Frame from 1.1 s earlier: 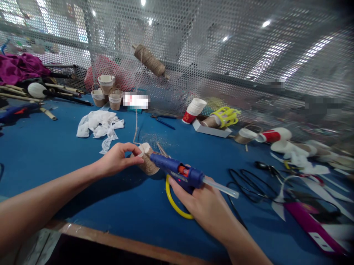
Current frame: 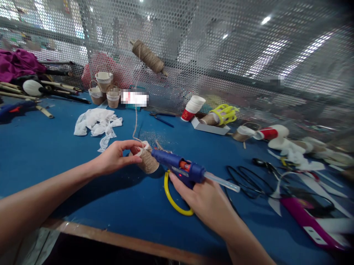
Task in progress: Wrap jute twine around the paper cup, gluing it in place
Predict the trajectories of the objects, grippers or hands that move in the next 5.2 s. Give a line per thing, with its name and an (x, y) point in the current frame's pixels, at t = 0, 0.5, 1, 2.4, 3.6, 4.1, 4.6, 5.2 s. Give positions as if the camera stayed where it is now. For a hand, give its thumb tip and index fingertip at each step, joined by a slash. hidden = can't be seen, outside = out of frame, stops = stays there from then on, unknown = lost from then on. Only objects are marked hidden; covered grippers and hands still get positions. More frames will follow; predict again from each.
blue hot glue gun: (182, 167) (178, 170) (180, 168) (176, 171) (185, 163) (184, 166) (184, 168) (182, 169)
right hand: (177, 171)/(170, 174) (174, 172)/(170, 177) (177, 170)/(169, 176) (171, 175)/(168, 179) (177, 173)/(171, 178) (177, 177)/(170, 175) stops

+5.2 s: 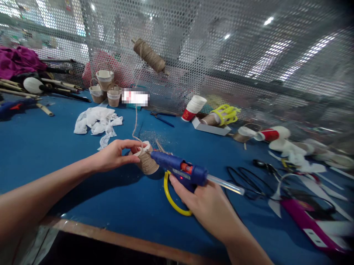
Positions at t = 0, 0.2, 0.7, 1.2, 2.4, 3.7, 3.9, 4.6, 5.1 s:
twine-wrapped paper cup: (147, 160) (146, 160) (148, 159) (148, 159) (149, 161) (151, 185) (151, 186) (148, 183) (149, 179)
blue hot glue gun: (183, 169) (178, 172) (185, 164) (189, 152) (193, 151) stops
strand of jute twine: (136, 125) (136, 125) (136, 125) (136, 125) (132, 122) (149, 128) (149, 128) (145, 127) (152, 124)
left hand: (139, 158)/(146, 147) (140, 158)/(147, 148) (139, 158)/(147, 148) (140, 158)/(147, 148) (141, 162)/(146, 155) (144, 173)/(156, 158) (143, 172)/(154, 156) (153, 180)/(149, 175) (151, 177)/(143, 174)
right hand: (179, 175)/(170, 178) (175, 175)/(167, 179) (178, 177)/(169, 172) (177, 159)/(177, 167) (143, 141)/(142, 144) (163, 161)/(166, 164) (162, 163)/(167, 166) (159, 168)/(163, 169) (160, 167)/(165, 169)

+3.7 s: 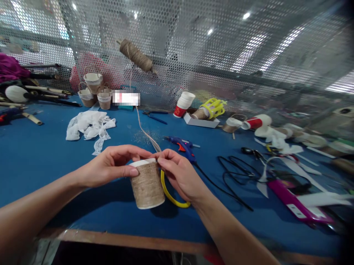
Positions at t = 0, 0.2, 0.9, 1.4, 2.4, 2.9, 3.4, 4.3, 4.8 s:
twine-wrapped paper cup: (147, 183) (147, 184) (145, 181) (146, 177) (147, 168) (146, 167) (143, 157) stops
blue hot glue gun: (185, 146) (185, 146) (185, 146) (185, 146) (185, 146) (185, 140) (183, 152) (176, 163) (177, 164)
strand of jute twine: (141, 128) (142, 128) (137, 127) (143, 124) (129, 124) stops
left hand: (140, 172)/(150, 156) (138, 171)/(148, 155) (149, 178)/(145, 174) (147, 176)/(140, 173) (141, 162)/(137, 166) (140, 161)/(136, 165) (137, 154)/(132, 158) stops
right hand: (157, 159)/(161, 162) (157, 161)/(162, 163) (155, 166)/(158, 167) (155, 165)/(160, 167) (190, 134)/(192, 143) (187, 148)/(186, 146) (172, 163)/(170, 165) (173, 170)/(164, 170) (173, 167)/(166, 172)

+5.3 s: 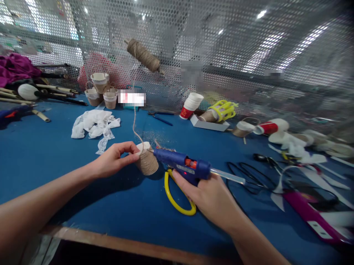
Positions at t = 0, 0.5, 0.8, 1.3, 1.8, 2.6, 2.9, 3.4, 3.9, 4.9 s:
blue hot glue gun: (186, 164) (183, 169) (187, 165) (187, 163) (189, 159) (187, 163) (185, 167) (188, 157) (186, 164) (189, 148)
right hand: (181, 174)/(172, 174) (180, 177)/(170, 176) (178, 176)/(171, 175) (177, 170)/(180, 181) (177, 168)/(187, 181) (175, 172)/(182, 183) (173, 174)/(177, 182) (176, 165)/(187, 181) (172, 173)/(179, 184) (178, 155)/(183, 165)

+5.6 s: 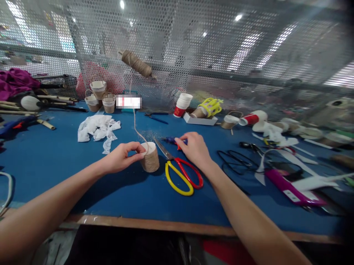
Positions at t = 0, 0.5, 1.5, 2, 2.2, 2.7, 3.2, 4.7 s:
twine-wrapped paper cup: (150, 158) (151, 159) (157, 170) (157, 171) (155, 170) (150, 171) (152, 169) (151, 174)
strand of jute twine: (135, 127) (153, 118) (160, 118) (160, 119) (159, 120) (153, 126) (156, 122) (146, 106)
left hand: (143, 154)/(142, 157) (144, 154)/(141, 157) (146, 160)/(143, 162) (145, 159)/(144, 161) (146, 161)/(147, 159) (153, 164)/(148, 165) (152, 160)/(147, 162) (153, 166)/(149, 168)
right hand: (174, 139)/(178, 144) (151, 137)/(153, 141) (164, 146)/(163, 150) (164, 148)/(166, 153) (163, 149)/(166, 154) (155, 154)/(159, 159) (159, 150)/(161, 154) (154, 124)/(148, 124)

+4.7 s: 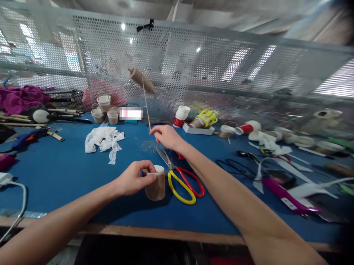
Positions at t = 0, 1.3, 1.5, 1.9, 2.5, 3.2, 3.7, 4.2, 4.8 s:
twine-wrapped paper cup: (155, 183) (155, 175) (154, 176) (155, 177) (155, 177) (160, 197) (154, 171) stops
blue hot glue gun: (183, 154) (183, 154) (183, 154) (183, 154) (183, 154) (181, 153) (181, 153) (190, 144) (185, 168)
strand of jute twine: (149, 120) (145, 144) (145, 145) (145, 146) (146, 147) (146, 149) (145, 142) stops
left hand: (157, 176)/(153, 178) (153, 168)/(148, 170) (153, 169)/(149, 171) (154, 171)/(149, 174) (154, 171)/(150, 174) (159, 184)/(154, 185) (151, 164)/(145, 167) stops
right hand: (156, 135)/(150, 136) (159, 157)/(157, 161) (158, 161)/(154, 162) (158, 158)/(159, 164) (160, 158)/(156, 163) (150, 167)/(153, 167) (179, 157)/(184, 157) (182, 153)/(182, 152) (175, 175)/(182, 183)

